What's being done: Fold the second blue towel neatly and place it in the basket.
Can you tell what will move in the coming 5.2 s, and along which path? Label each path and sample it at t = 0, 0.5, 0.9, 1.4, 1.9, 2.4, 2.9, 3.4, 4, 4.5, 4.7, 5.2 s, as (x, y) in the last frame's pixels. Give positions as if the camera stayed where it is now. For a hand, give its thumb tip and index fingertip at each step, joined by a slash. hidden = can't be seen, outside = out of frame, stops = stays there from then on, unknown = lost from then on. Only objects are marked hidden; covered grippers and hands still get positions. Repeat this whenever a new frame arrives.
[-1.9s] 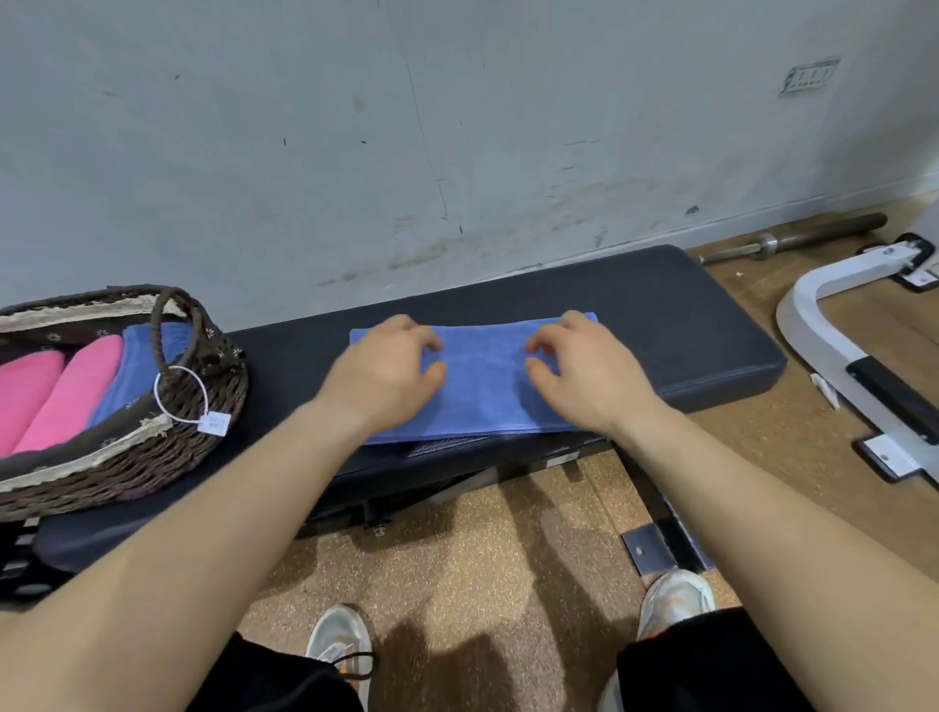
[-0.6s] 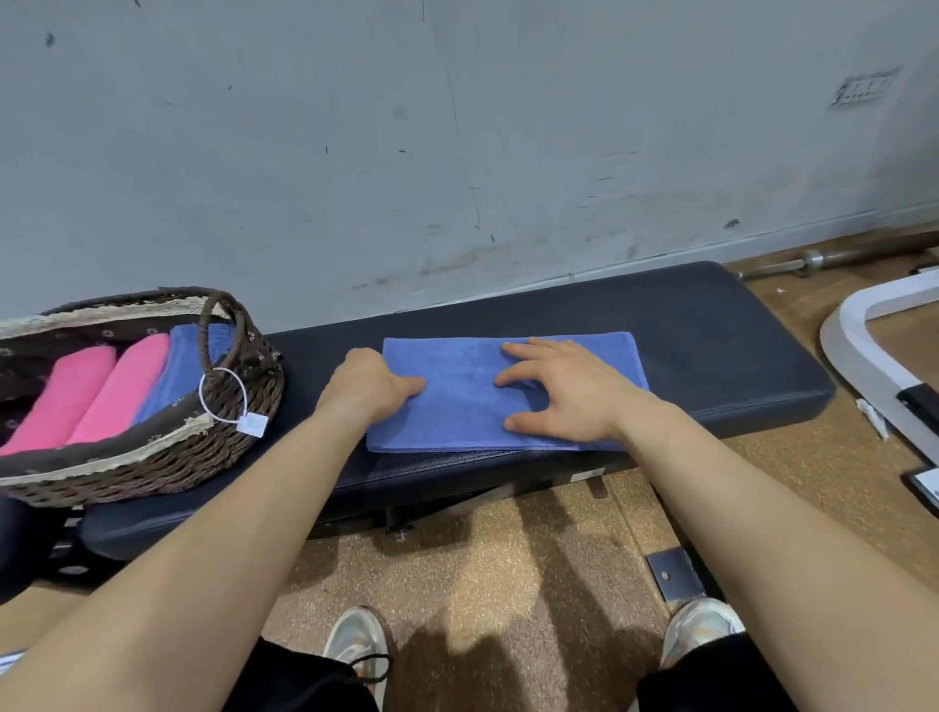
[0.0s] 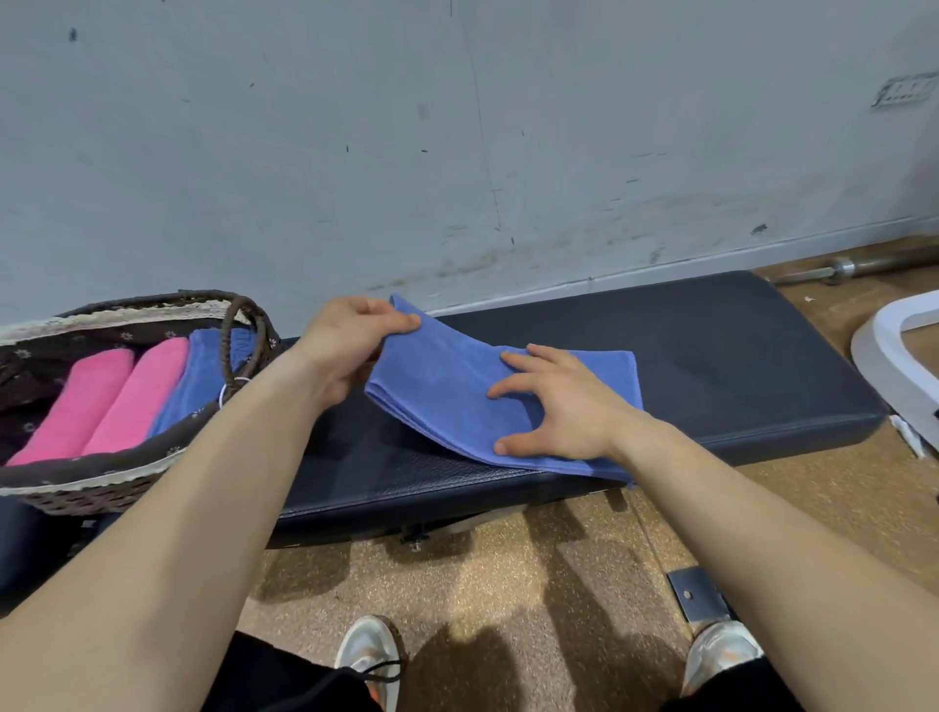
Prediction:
blue towel: (491, 404) (540, 407) (564, 419) (583, 416) (550, 409) (554, 408) (533, 408) (536, 414) (531, 390) (537, 410) (543, 418) (539, 422)
left hand: (420, 321)/(403, 326) (551, 314)/(522, 287) (606, 371)/(587, 340) (571, 340)/(577, 332) (540, 383)/(534, 338) (517, 379)/(475, 395) (525, 363)/(512, 349) (499, 384)/(481, 386) (492, 359)/(482, 342) (485, 418)/(492, 399) (481, 441)/(497, 426) (501, 438)/(495, 441)
right hand: (495, 448)/(484, 390) (617, 406)/(613, 364) (637, 465)/(635, 381) (637, 363)/(626, 316) (558, 408)/(580, 352) (566, 442)/(558, 385) (568, 384)/(581, 345) (574, 387)/(577, 370) (581, 369)/(582, 350) (605, 398)/(601, 381) (614, 401)/(600, 402) (555, 418)/(604, 405)

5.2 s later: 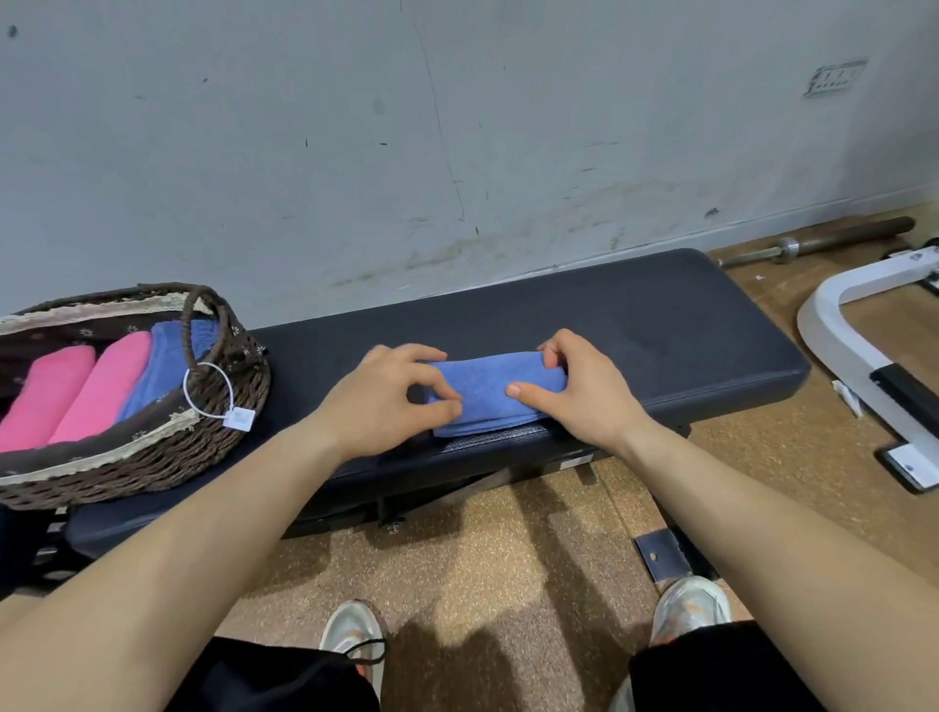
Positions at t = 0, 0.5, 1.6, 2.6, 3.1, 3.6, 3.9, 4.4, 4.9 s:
blue towel: (496, 392) (509, 394) (508, 400) (166, 271) (128, 367) (128, 391) (144, 393) (88, 369) (44, 392)
left hand: (459, 407)/(454, 411) (497, 337)/(477, 345) (499, 365)/(484, 381) (43, 288)/(32, 312) (3, 414)/outside (6, 422)/(22, 396) (36, 428)/(53, 396) outside (354, 269)/(347, 237)
right hand: (510, 388)/(554, 374) (508, 389)/(549, 369) (512, 373)/(516, 375) (59, 233)/(106, 168) (49, 339)/(63, 317) (11, 376)/(26, 360) (65, 396)/(57, 360) (42, 288)/(54, 255) (436, 254)/(442, 221)

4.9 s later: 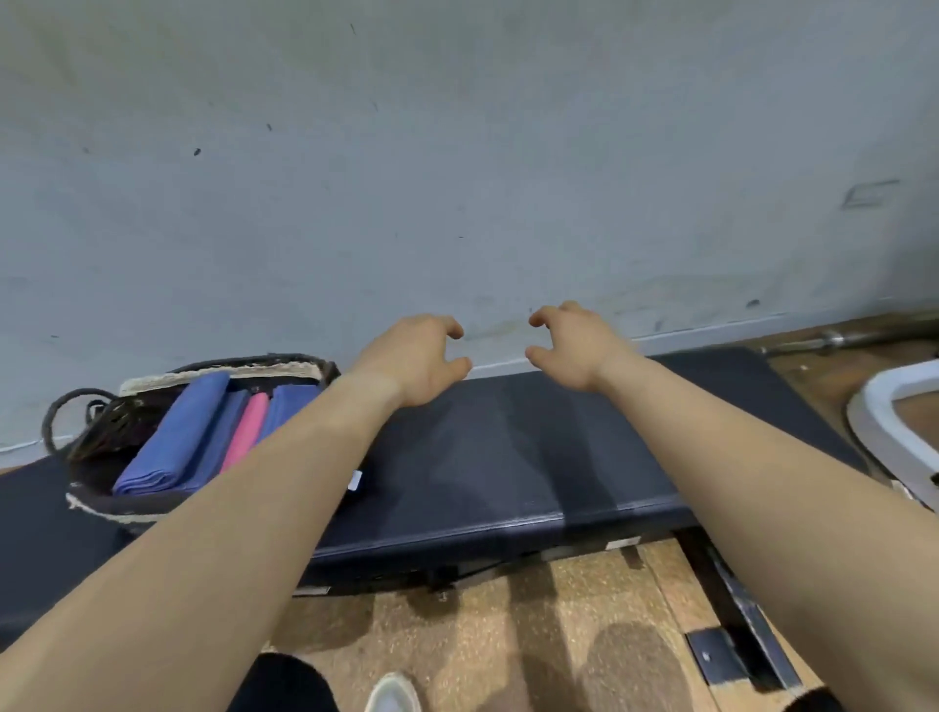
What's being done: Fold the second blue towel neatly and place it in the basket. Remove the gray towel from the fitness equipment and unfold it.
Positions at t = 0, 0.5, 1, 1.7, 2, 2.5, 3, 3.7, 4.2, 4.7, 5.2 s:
left hand: (467, 357)/(458, 328) (508, 332)/(496, 322) outside/(646, 10) unknown
right hand: (531, 347)/(533, 319) (571, 320)/(571, 313) outside unknown

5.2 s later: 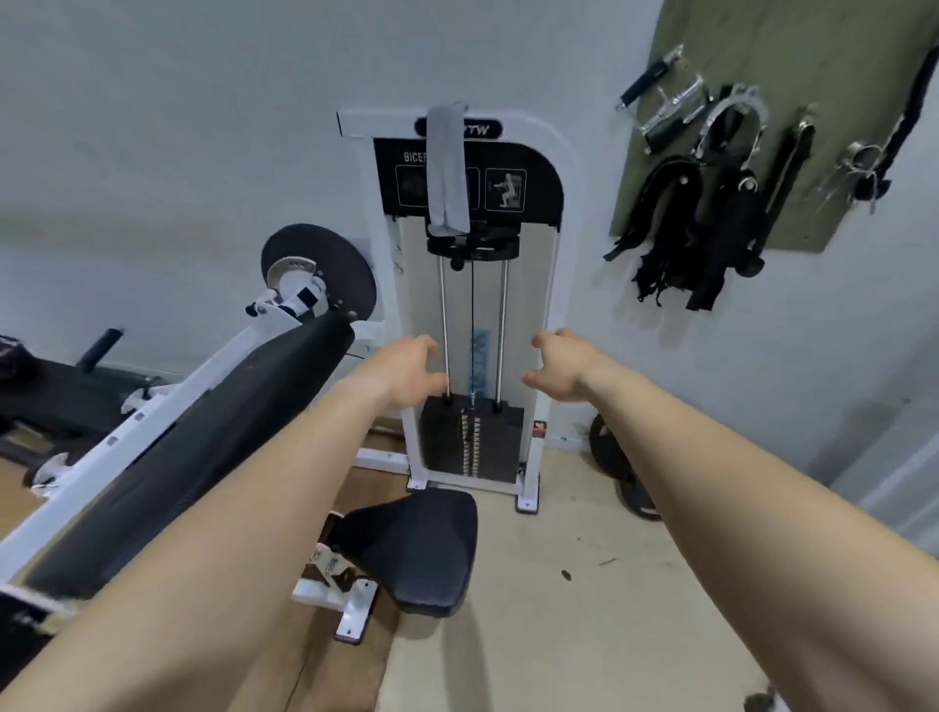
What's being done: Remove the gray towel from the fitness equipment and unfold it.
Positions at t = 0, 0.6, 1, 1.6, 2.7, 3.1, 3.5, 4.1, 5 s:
gray towel: (448, 167) (448, 167) (445, 161) (433, 185) (424, 425) (368, 570) outside outside outside
left hand: (446, 376)/(435, 346) (461, 198)/(442, 178) (468, 124)/(430, 122) (441, 127)/(437, 125) (382, 331)/(388, 338) (327, 512)/(336, 524) outside outside outside
right hand: (525, 372)/(538, 341) (505, 187)/(508, 162) (473, 113)/(460, 89) (453, 106)/(448, 112) (427, 331)/(444, 340) (376, 501)/(404, 506) outside outside outside

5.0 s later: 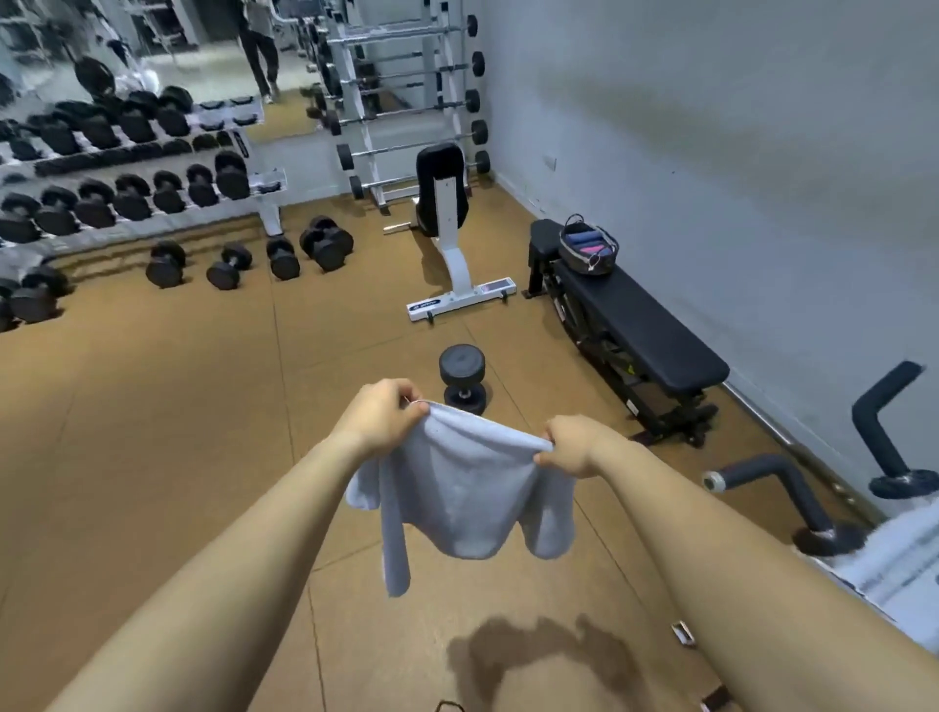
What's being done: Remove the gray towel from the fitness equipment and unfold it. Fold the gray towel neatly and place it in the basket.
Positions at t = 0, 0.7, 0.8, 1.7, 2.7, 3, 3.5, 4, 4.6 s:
gray towel: (462, 482) (583, 235) (595, 224) (672, 202) (614, 275) (630, 312) (630, 316) (626, 306) (626, 306)
left hand: (422, 405)/(421, 413) (557, 207)/(552, 211) (571, 196)/(566, 198) (651, 173)/(649, 175) (633, 247)/(629, 250) (650, 275)/(646, 277) (637, 279)/(645, 277) (605, 285)/(613, 279) (654, 307)/(665, 308)
right hand: (535, 457)/(553, 455) (620, 256)/(634, 253) (636, 247)/(643, 244) (692, 212)/(701, 213) (667, 274)/(669, 279) (684, 309)/(687, 314) (664, 308)/(674, 311) (614, 301)/(629, 300) (658, 336)/(669, 340)

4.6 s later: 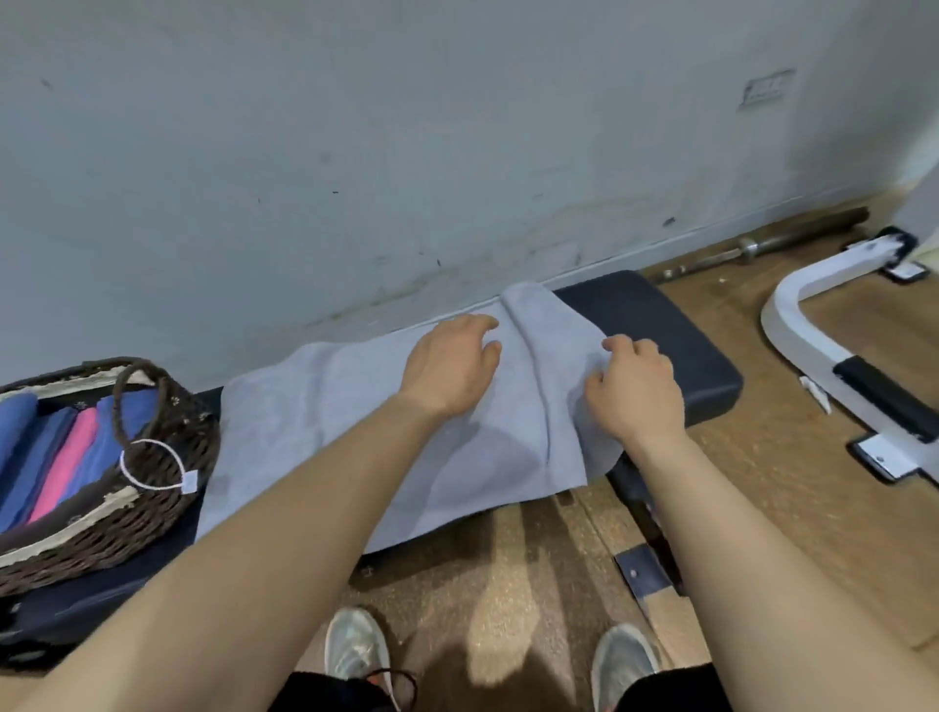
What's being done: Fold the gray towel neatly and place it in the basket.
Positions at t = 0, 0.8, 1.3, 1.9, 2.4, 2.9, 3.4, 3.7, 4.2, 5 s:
gray towel: (418, 426) (505, 423) (511, 422) (522, 411) (494, 416) (498, 400) (498, 400) (498, 397) (487, 404) (521, 390)
left hand: (491, 341)/(492, 319) (561, 304)/(570, 297) (573, 312)/(571, 303) (585, 252)/(606, 264) (599, 285)/(613, 273) (362, 415)/(349, 378) (317, 423)/(288, 394) (260, 370)/(279, 353) (257, 342)/(261, 342) (429, 242)/(429, 258)
right hand: (599, 369)/(608, 347) (632, 346)/(643, 360) (679, 348)/(668, 350) (696, 357)/(686, 349) (695, 335)/(690, 314) (459, 380)/(454, 368) (331, 473)/(341, 419) (308, 483)/(314, 463) (208, 556)/(227, 525) (568, 362)/(573, 375)

